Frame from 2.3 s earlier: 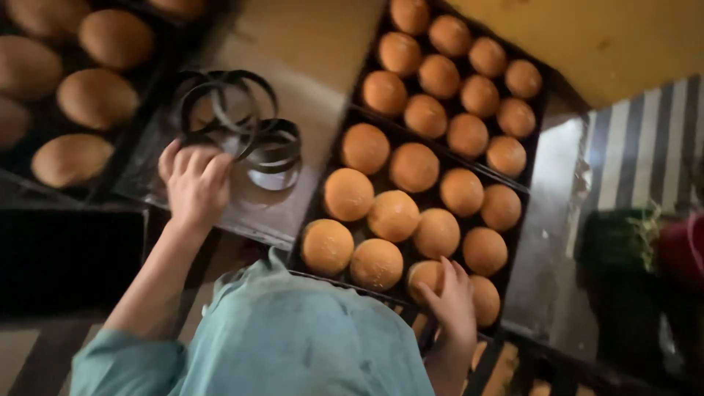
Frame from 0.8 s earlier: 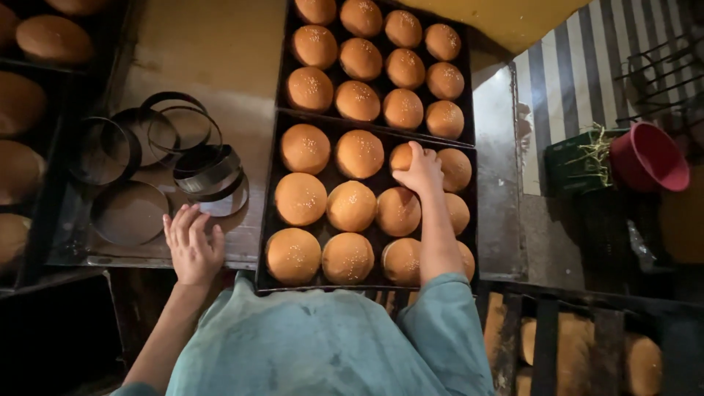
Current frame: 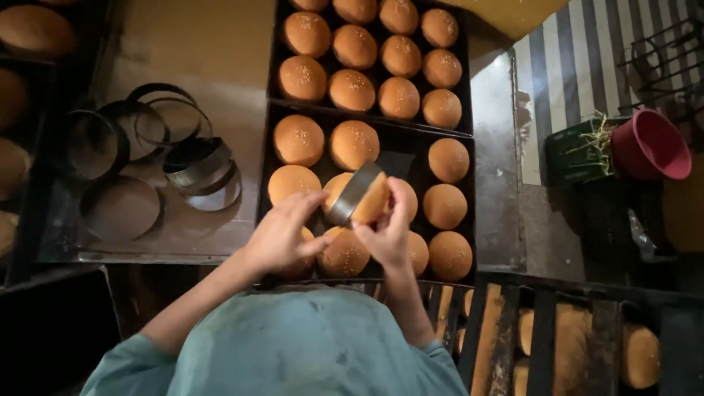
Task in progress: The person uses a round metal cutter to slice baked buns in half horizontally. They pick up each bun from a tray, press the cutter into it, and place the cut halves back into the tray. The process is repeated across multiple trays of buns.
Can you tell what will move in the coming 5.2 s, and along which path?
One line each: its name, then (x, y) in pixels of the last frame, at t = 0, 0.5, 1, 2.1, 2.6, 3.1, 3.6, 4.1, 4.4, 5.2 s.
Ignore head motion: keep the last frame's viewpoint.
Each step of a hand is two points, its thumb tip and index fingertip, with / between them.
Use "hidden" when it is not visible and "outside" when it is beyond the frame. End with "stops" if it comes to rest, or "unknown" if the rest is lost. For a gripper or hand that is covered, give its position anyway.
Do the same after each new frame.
sesame bun: (361, 198) (361, 208) (405, 154) (421, 147) stops
sesame bun: (450, 255) (450, 255) (450, 255) (453, 232) (464, 240) (511, 249) (512, 291) (506, 253) (481, 231) (472, 241)
metal ring mold: (354, 194) (348, 200) (185, 175) (161, 188) (167, 191) (222, 176) stops
metal ring mold: hidden hidden hidden hidden hidden hidden hidden (478, 147) (294, 150) (291, 138)
left hand: (319, 234)/(317, 196) (329, 234)/(331, 207) (215, 213)/(204, 208) (179, 224)/(156, 207) (171, 230)/(150, 213) (338, 237)/(352, 225) (418, 257)/(413, 256) (366, 197)/(381, 184) (240, 195)/(237, 190) (224, 169)/(222, 171)
right hand: (361, 222)/(396, 181) (361, 233)/(383, 193) (395, 166)/(425, 137) (426, 249)/(450, 213) (437, 260)/(457, 230) (481, 264)/(525, 249) (490, 291)/(517, 278) (474, 278)/(498, 251) (442, 247)/(465, 219) (426, 210)/(443, 173)

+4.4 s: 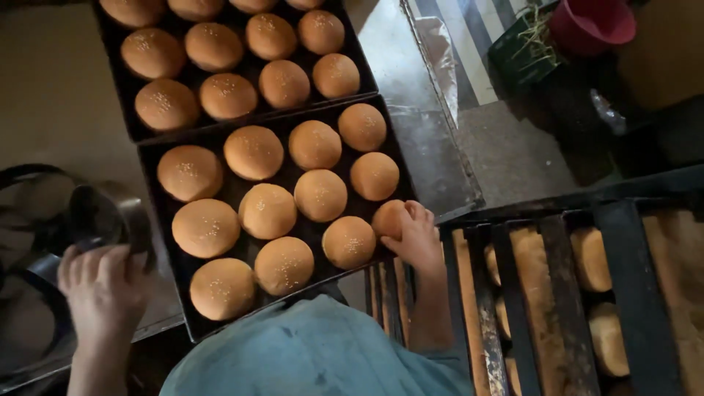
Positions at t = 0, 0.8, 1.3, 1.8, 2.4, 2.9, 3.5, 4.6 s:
sesame bun: (374, 176) (371, 180) (377, 188) (308, 230) (377, 192) stops
sesame bun: (362, 126) (362, 126) (362, 126) (362, 126) (362, 126) (372, 132) (369, 128) (295, 223)
metal ring mold: (108, 223) (95, 211) stops
metal ring mold: hidden hidden (359, 187) (287, 228) (80, 241) (110, 229) (121, 231) (121, 231)
left hand: (138, 260)/(130, 258) (110, 240)/(110, 242) (173, 253)/(167, 239) (288, 262)/(276, 225) (154, 259)/(140, 259) (148, 256)/(145, 252) (162, 252)/(149, 244) (256, 282)/(240, 250)
right hand: (387, 235)/(403, 199) (365, 200)/(371, 156) (365, 206)/(386, 167) (304, 253)/(326, 206) (366, 202)/(388, 163) (364, 149)/(379, 109) (358, 148)/(371, 100) (312, 255)/(329, 177)

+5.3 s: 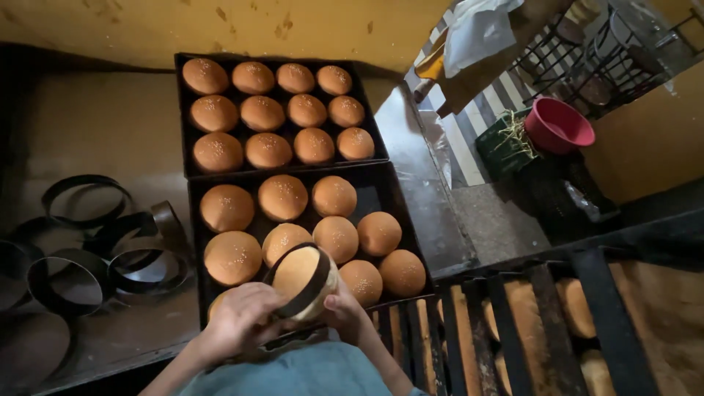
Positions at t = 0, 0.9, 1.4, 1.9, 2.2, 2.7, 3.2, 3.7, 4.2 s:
sesame bun: (304, 282) (373, 187) (380, 190) stops
metal ring mold: (301, 282) (90, 301) (101, 306) hidden hidden hidden hidden hidden hidden
bunch of metal ring molds: (99, 259) (99, 259) (99, 259) (99, 285) (105, 284) (113, 284) (104, 258) (126, 192) (140, 187)
left hand: (280, 324)/(279, 305) (145, 301)/(129, 307) (145, 306)/(104, 304) (131, 304)/(106, 330) (121, 289)/(113, 294) (160, 302)/(129, 319) (135, 280)/(126, 283) (155, 228)/(136, 214) (165, 190)/(162, 175)
right hand: (331, 296)/(311, 250) (367, 201)/(381, 170) (384, 244)/(395, 225) (412, 263)/(419, 256) (412, 261)/(418, 253) (413, 257)/(418, 250) (411, 255)/(417, 248) (423, 257)/(427, 251) (434, 257)/(440, 254)

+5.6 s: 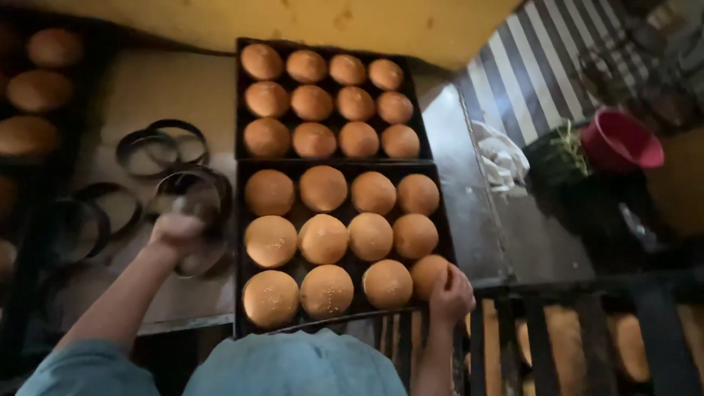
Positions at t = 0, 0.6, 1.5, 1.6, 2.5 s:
bunch of metal ring molds: (189, 207) (136, 229) outside outside hidden
small bunch of metal ring molds: (162, 148) (162, 148) (162, 148) (162, 148) (198, 118)
left hand: (197, 238)/(199, 231) (163, 243)/(155, 240) outside outside outside
right hand: (446, 270)/(454, 265) (445, 263)/(454, 257) (164, 262)/(155, 249) (154, 260)/(145, 246) (190, 147)/(206, 128)

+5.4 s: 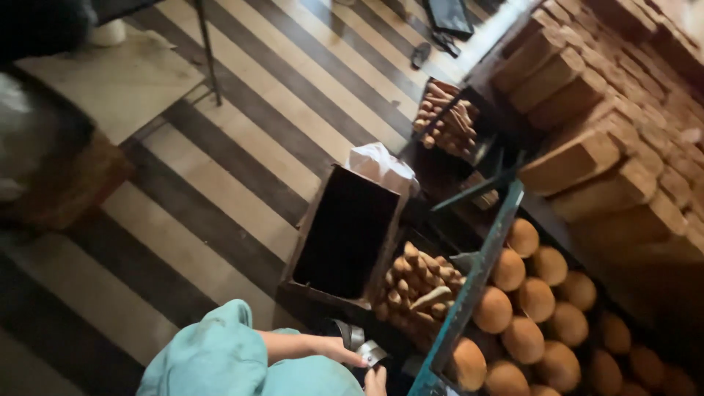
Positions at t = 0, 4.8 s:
right hand: (365, 379)/(373, 372) outside

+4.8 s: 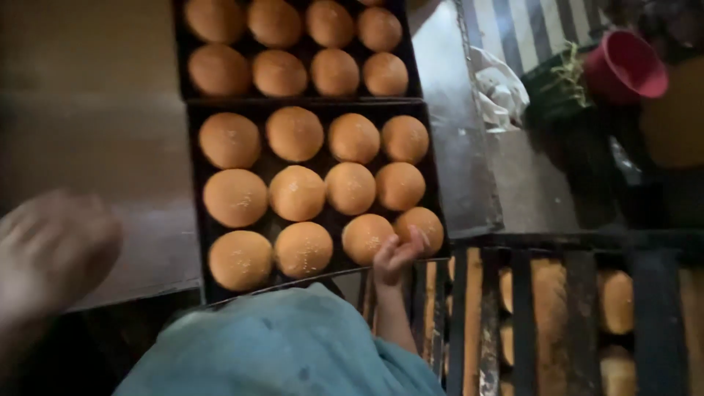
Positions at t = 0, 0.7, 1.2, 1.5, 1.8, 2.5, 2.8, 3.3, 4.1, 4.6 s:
sesame bun: (354, 139) (354, 139) (354, 112) (342, 105) (361, 118) (392, 126) (375, 106) (364, 57) outside outside
sesame bun: (419, 231) (419, 231) (407, 215) (398, 207) (413, 218) (434, 227) (429, 207) (438, 157) (410, 57) (387, 48)
sesame bun: (399, 186) (399, 186) (385, 166) (373, 158) (392, 170) (418, 180) (408, 160) (408, 111) (377, 16) (363, 5)
sesame bun: (405, 139) (405, 139) (383, 116) (366, 107) (387, 121) (414, 134) (400, 116) (392, 71) outside outside
black tray of buns: (317, 196) (346, 185) (335, 163) (330, 156) (340, 167) (369, 170) (361, 153) (357, 95) (310, 5) (294, 1)
black tray of buns: (297, 38) (297, 38) (297, 38) (297, 38) outside (162, 70) (131, 147) (131, 161) (129, 198) (121, 189)
right hand: (395, 235)/(414, 226) (396, 272)/(392, 259) (375, 272)/(366, 261) (368, 238)/(357, 229) (367, 248)/(356, 234) (394, 254)/(388, 238) (395, 232)/(388, 216) (412, 164)/(404, 154) (350, 56)/(340, 52) (335, 140)/(336, 127)

